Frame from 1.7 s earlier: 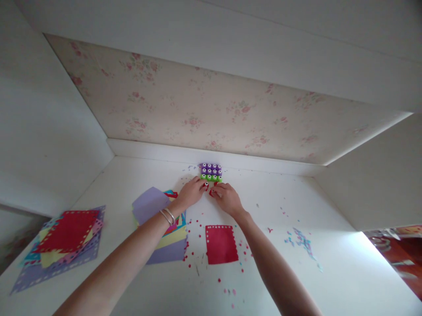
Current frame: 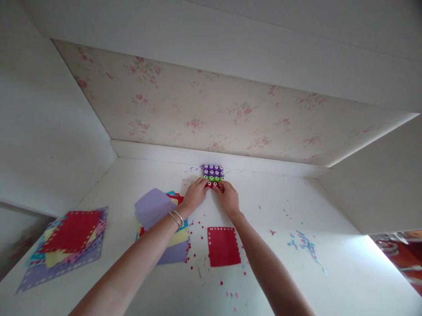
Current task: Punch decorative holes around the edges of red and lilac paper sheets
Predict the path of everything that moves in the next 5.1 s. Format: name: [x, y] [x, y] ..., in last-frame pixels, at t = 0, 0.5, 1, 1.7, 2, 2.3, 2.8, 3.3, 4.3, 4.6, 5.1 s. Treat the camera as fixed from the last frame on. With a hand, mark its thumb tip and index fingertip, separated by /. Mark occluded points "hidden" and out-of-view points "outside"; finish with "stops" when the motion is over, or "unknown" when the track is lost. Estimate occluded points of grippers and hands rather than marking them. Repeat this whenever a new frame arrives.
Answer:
left hand: [208, 187]/[211, 183] [202, 194]/[207, 195] [186, 259]/[193, 271] [192, 268]/[201, 278] [193, 267]/[201, 277] [192, 268]/[201, 278] [192, 270]/[199, 275] [190, 271]/[198, 275] [190, 270]/[197, 275] [200, 295]/[205, 291] [185, 266]/[189, 249]
right hand: [216, 186]/[218, 185] [229, 194]/[224, 192] [250, 245]/[246, 248] [248, 246]/[243, 248] [251, 247]/[246, 247] [250, 247]/[246, 247] [250, 248]/[246, 246] [250, 247]/[246, 246] stops

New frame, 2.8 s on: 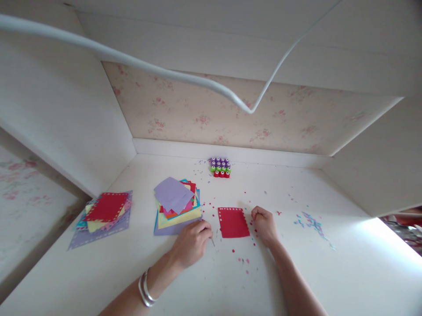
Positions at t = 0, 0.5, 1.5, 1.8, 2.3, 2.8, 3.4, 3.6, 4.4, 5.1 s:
bunch of colored papers with lilac top sheet: [174, 196] [174, 196] [174, 196] [174, 196] [174, 196] [178, 199] [178, 201] [177, 199] [174, 191] [168, 188]
left hand: [206, 235]/[212, 240] [205, 236]/[211, 240] [205, 236]/[211, 240] [214, 255]/[219, 253] [200, 233]/[203, 220] [198, 231]/[203, 224] [198, 234]/[202, 226] [199, 231]/[202, 224] [174, 211]/[185, 196] [162, 207]/[170, 198]

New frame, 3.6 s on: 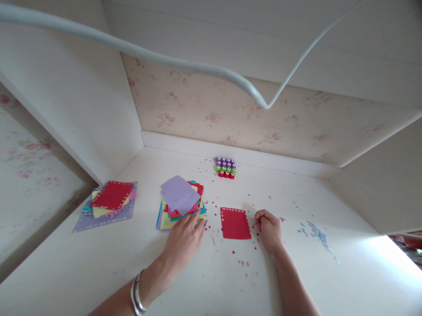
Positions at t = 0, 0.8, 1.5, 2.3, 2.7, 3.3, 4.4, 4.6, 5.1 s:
bunch of colored papers with lilac top sheet: [181, 195] [179, 187] [175, 183] [174, 188] [176, 189] [162, 180] [169, 185] [169, 184] [174, 190]
left hand: [201, 228]/[205, 221] [177, 205]/[190, 192] [167, 200]/[175, 192] [183, 209]/[184, 197] [182, 208]/[184, 201] [163, 190]/[162, 190] [170, 192]/[166, 194] [168, 191]/[164, 189] [179, 210]/[183, 199]

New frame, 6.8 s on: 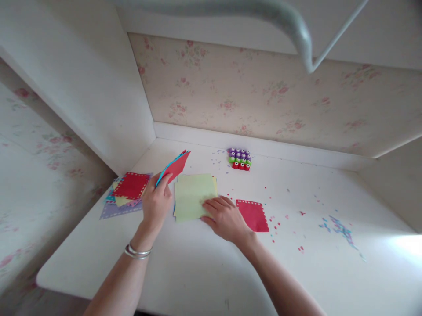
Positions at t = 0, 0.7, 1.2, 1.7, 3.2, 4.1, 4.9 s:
small red craft punch: [247, 168] [247, 168] [247, 168] [247, 166] [280, 208] [266, 208] [265, 213]
red paper square with partly punched edges: [253, 216] [253, 216] [253, 216] [253, 216] [251, 219] [246, 204] [250, 214]
bunch of colored papers with lilac top sheet: [172, 169] [194, 185] [196, 186] stops
pale green paper sheet: [194, 197] [216, 211] stops
left hand: [165, 183]/[172, 175] [192, 207]/[205, 202] [207, 209]/[211, 201] [208, 209]/[212, 207] [246, 210]/[245, 206] [244, 206]/[245, 199] [254, 219]/[253, 210]
right hand: [203, 218]/[202, 207] [225, 226]/[219, 220] [255, 206]/[246, 198] [251, 169]/[246, 161] [288, 210]/[286, 204] [271, 213]/[268, 205] [268, 214]/[264, 208]

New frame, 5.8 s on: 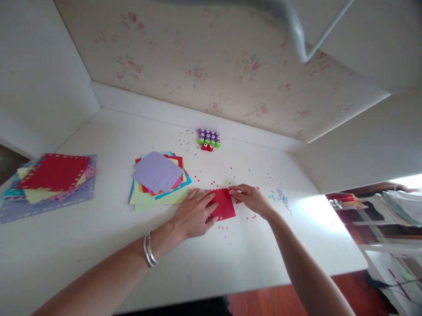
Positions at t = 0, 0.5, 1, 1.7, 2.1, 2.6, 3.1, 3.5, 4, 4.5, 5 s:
small red craft punch: [210, 148] [210, 148] [210, 148] [210, 148] [210, 148] [210, 148] [210, 148] [210, 148] [215, 157] [228, 181] [225, 183]
small red craft punch: [231, 192] [230, 192] [228, 191] [233, 190] [237, 194] [247, 189] [260, 183] stops
red paper square with partly punched edges: [221, 205] [220, 206] [219, 205] [221, 206] [221, 206] [218, 200] [218, 199] [217, 199] [214, 200] [209, 188] [211, 190]
left hand: [218, 217]/[220, 205] [217, 219]/[219, 208] [217, 220]/[218, 208] [219, 220]/[220, 206] [218, 220]/[220, 207] [215, 214]/[221, 205] [216, 212]/[221, 204] [214, 206]/[217, 196] [210, 204]/[214, 187] [206, 190]/[206, 177] [208, 189]/[206, 183]
right hand: [232, 192]/[229, 190] [230, 191]/[229, 192] [228, 190]/[230, 192] [227, 191]/[232, 191] [239, 194]/[236, 193] [250, 190]/[245, 190] [261, 181]/[259, 180] [227, 157]/[220, 151] [217, 157]/[214, 155] [234, 182]/[233, 177] [231, 186]/[229, 179]

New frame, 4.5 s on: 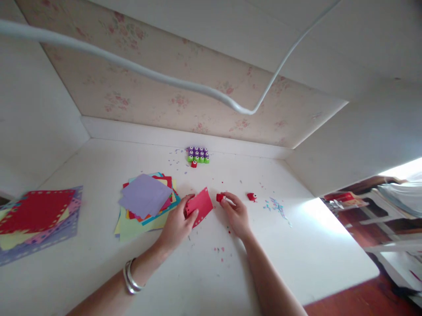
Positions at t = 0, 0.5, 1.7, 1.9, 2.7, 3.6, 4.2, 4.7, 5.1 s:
left hand: [196, 210]/[196, 196] [199, 209]/[196, 203] [199, 211]/[198, 204] stops
right hand: [224, 198]/[223, 193] [221, 203]/[219, 196] [221, 204]/[219, 197] [221, 203]/[219, 196] [220, 204]/[219, 197] [220, 203]/[218, 196] [221, 202]/[217, 196] [218, 204]/[217, 197] [218, 205]/[217, 197]

